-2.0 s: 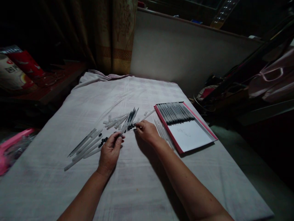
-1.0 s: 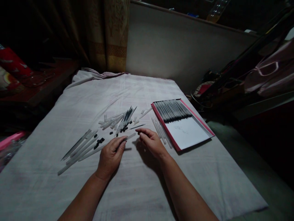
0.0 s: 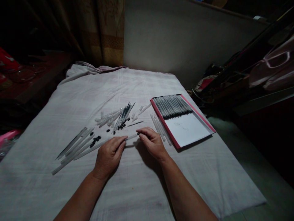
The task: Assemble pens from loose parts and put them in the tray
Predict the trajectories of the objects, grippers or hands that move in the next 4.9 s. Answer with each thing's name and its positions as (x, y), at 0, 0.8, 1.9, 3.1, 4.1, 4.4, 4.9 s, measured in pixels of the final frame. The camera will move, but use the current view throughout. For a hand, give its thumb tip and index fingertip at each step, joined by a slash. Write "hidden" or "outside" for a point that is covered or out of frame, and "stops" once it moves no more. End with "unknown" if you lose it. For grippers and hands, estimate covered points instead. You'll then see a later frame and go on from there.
translucent pen barrel: (127, 138) (127, 138) (127, 141) (128, 140) (131, 135) (144, 129) (146, 126)
left hand: (125, 143)/(128, 138) (125, 143)/(128, 138) (126, 144)/(129, 139) (126, 144)/(128, 139) (133, 140)/(136, 134) (136, 112)/(135, 110) (141, 108)/(139, 106)
right hand: (140, 135)/(135, 132) (140, 136)/(134, 134) (137, 139)/(136, 137) (138, 139)/(137, 139) (141, 133)/(138, 133) (153, 123)/(152, 126) (151, 122)/(150, 125)

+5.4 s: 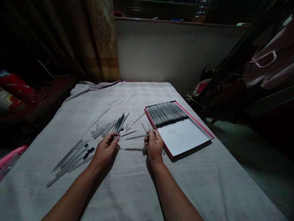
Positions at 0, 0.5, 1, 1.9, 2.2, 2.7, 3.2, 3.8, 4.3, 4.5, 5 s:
translucent pen barrel: (137, 137) (132, 142) (124, 149) (148, 121) (181, 107) (179, 108) (178, 107) hidden hidden hidden hidden
translucent pen barrel: (138, 118) (138, 118) (138, 118) (138, 118) (138, 118) (138, 118) (138, 118) (138, 119) (139, 124) (137, 134) (151, 130)
small clear pen cap: (118, 137) (118, 148) (115, 151) hidden hidden hidden hidden hidden hidden hidden hidden
left hand: (120, 137)/(119, 136) (119, 149)/(118, 146) (116, 152)/(116, 149) (111, 147)/(112, 138) (114, 148)/(115, 145) (114, 149)/(115, 147) (114, 149)/(116, 147) (113, 149)/(116, 147) (114, 151)/(118, 148) (115, 151)/(118, 148) (122, 136)/(122, 137)
right hand: (149, 129)/(148, 134) (144, 132)/(144, 138) (132, 150)/(131, 150) (157, 124)/(155, 126) (186, 107)/(186, 108) (181, 111)/(180, 111) (179, 109)/(177, 107) (136, 121)/(135, 123) (136, 119)/(142, 110) (133, 136)/(137, 127) (144, 133)/(146, 133)

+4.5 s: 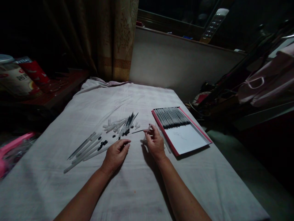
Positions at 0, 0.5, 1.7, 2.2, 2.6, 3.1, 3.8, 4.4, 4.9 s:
translucent pen barrel: (148, 132) (160, 129) (157, 132) (148, 135) (150, 133) (150, 135) (148, 135) stops
thin black ink refill: (138, 131) (138, 131) (138, 139) (144, 137) hidden hidden hidden hidden hidden
small black pen plug: hidden hidden hidden hidden (112, 134) (114, 135) (136, 142) stops
left hand: (130, 145)/(131, 142) (132, 133)/(131, 134) (130, 143)/(130, 144) (140, 134)/(138, 125) (112, 134)/(112, 133) (116, 136)/(116, 135) (137, 143)/(134, 141) stops
right hand: (146, 133)/(148, 125) (155, 131)/(155, 132) (153, 130)/(153, 133) (145, 134)/(144, 136) (150, 131)/(151, 134) (149, 133)/(149, 135) (147, 134)/(149, 135) (145, 136)/(147, 136) (144, 136)/(147, 136)

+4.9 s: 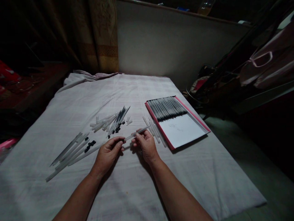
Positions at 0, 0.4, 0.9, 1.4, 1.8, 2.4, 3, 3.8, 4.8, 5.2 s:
translucent pen barrel: (137, 133) (137, 133) (136, 134) (137, 137) (131, 137) stops
right hand: (134, 133)/(138, 132) (134, 134)/(137, 132) (133, 134)/(137, 133) (132, 136)/(136, 140) (140, 132)/(141, 133) (139, 134)/(142, 137) (141, 134)/(143, 137) (140, 135)/(141, 135) (139, 135)/(141, 136) (139, 137)/(141, 134)

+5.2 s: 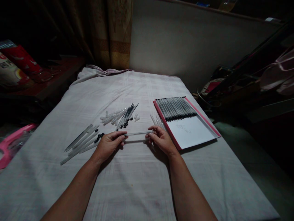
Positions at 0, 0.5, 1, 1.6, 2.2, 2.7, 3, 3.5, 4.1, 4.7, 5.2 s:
translucent pen barrel: (138, 133) (134, 136) (127, 127) (128, 134) (130, 138) (131, 138) (141, 129) (171, 95) (188, 104) hidden hidden
small clear pen cap: (137, 120) (137, 120) (138, 118) (145, 129) (140, 136) (139, 136) hidden hidden hidden hidden hidden
left hand: (129, 137)/(127, 134) (130, 141)/(129, 134) (123, 132)/(124, 132) (127, 138)/(129, 134) (128, 141)/(130, 138) (130, 141)/(131, 140) (127, 137)/(128, 135) (127, 137)/(129, 135) (125, 134)/(127, 134) (125, 133)/(123, 141) (123, 133)/(122, 141)
right hand: (147, 133)/(149, 131) (141, 132)/(143, 136) (138, 121)/(137, 118) (145, 131)/(144, 129) (142, 137)/(138, 136) (140, 138)/(139, 137) (149, 125)/(152, 124) (170, 105)/(167, 105) (189, 107)/(189, 107) (152, 105)/(150, 105) (131, 114)/(130, 115)

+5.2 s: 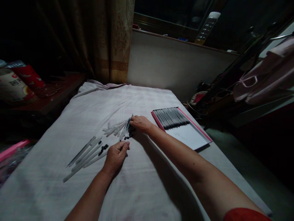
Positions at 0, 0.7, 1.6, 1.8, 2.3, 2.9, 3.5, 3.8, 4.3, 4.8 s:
translucent pen barrel: hidden (125, 138) (129, 140) (130, 140) (131, 140) (122, 135) (120, 134) (120, 133) (124, 136) (135, 141)
thin black ink refill: (131, 120) (136, 124) (149, 120) (147, 123) (148, 122) (138, 129) (137, 131) (136, 128) (135, 124) (135, 124)
small black pen plug: hidden hidden hidden hidden hidden (134, 136) (134, 136) (134, 136) (134, 134) (144, 137)
left hand: (129, 143)/(127, 151) (125, 142)/(127, 137) (128, 144)/(130, 140) (129, 144)/(130, 140) (129, 145)/(131, 140) (121, 140)/(122, 138) (119, 139)/(119, 137) (120, 139)/(119, 136) (123, 140)/(122, 137) (131, 146)/(133, 142)
right hand: (133, 124)/(131, 125) (128, 136)/(126, 137) (146, 121)/(146, 117) (148, 123)/(149, 123) (145, 125)/(147, 125) (141, 130)/(138, 128) (141, 130)/(140, 130) (141, 124)/(139, 125) (134, 137)/(133, 136) (144, 138)/(144, 137)

